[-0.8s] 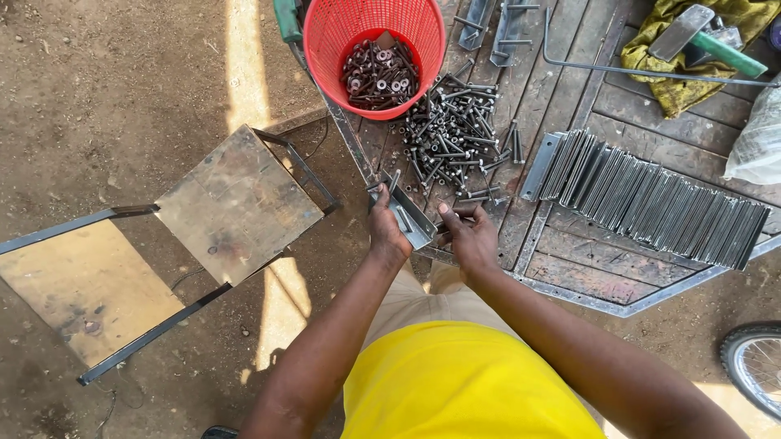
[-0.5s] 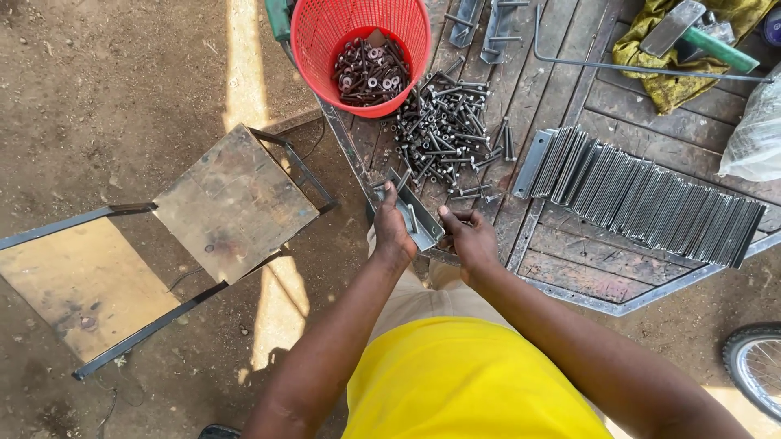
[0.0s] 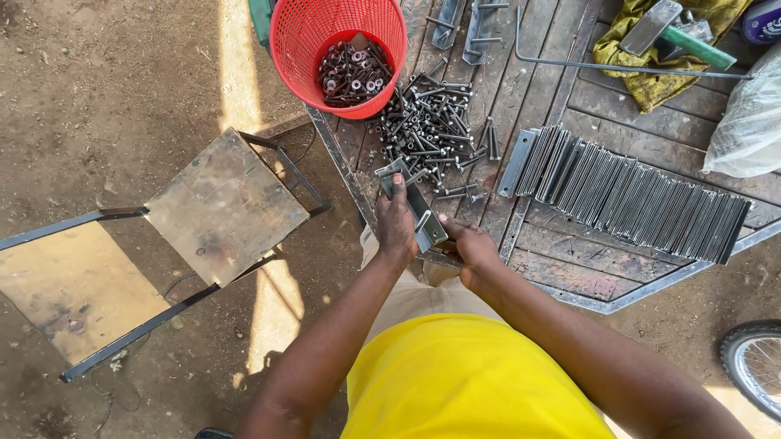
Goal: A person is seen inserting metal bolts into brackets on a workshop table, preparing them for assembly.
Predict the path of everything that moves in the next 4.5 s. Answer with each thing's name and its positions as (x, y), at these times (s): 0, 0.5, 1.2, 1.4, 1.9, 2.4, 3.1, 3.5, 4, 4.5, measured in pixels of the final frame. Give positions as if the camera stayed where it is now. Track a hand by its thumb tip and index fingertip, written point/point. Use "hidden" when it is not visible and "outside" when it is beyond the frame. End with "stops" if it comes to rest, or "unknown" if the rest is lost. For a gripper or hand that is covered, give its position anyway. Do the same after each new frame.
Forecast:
metal angle bracket with two bolts: (412, 206) (418, 202) (431, 205) (428, 215) (402, 227) (385, 224) (403, 218) (429, 225) (483, 223) (502, 164)
left hand: (397, 177)/(407, 188) (401, 177)/(408, 182) (420, 176)/(413, 173) (409, 189)/(407, 187) (377, 199)/(372, 202) (375, 198)/(372, 194) (398, 191)/(405, 187) (439, 200)/(443, 197) (488, 210)/(472, 210) (522, 142)/(515, 137)
right hand: (440, 217)/(443, 222) (453, 212)/(440, 223) (453, 239)/(449, 234) (445, 252)/(450, 240) (430, 203)/(437, 201) (423, 195)/(433, 198) (429, 197)/(422, 189) (462, 194)/(453, 183) (504, 207)/(491, 191) (529, 136)/(532, 128)

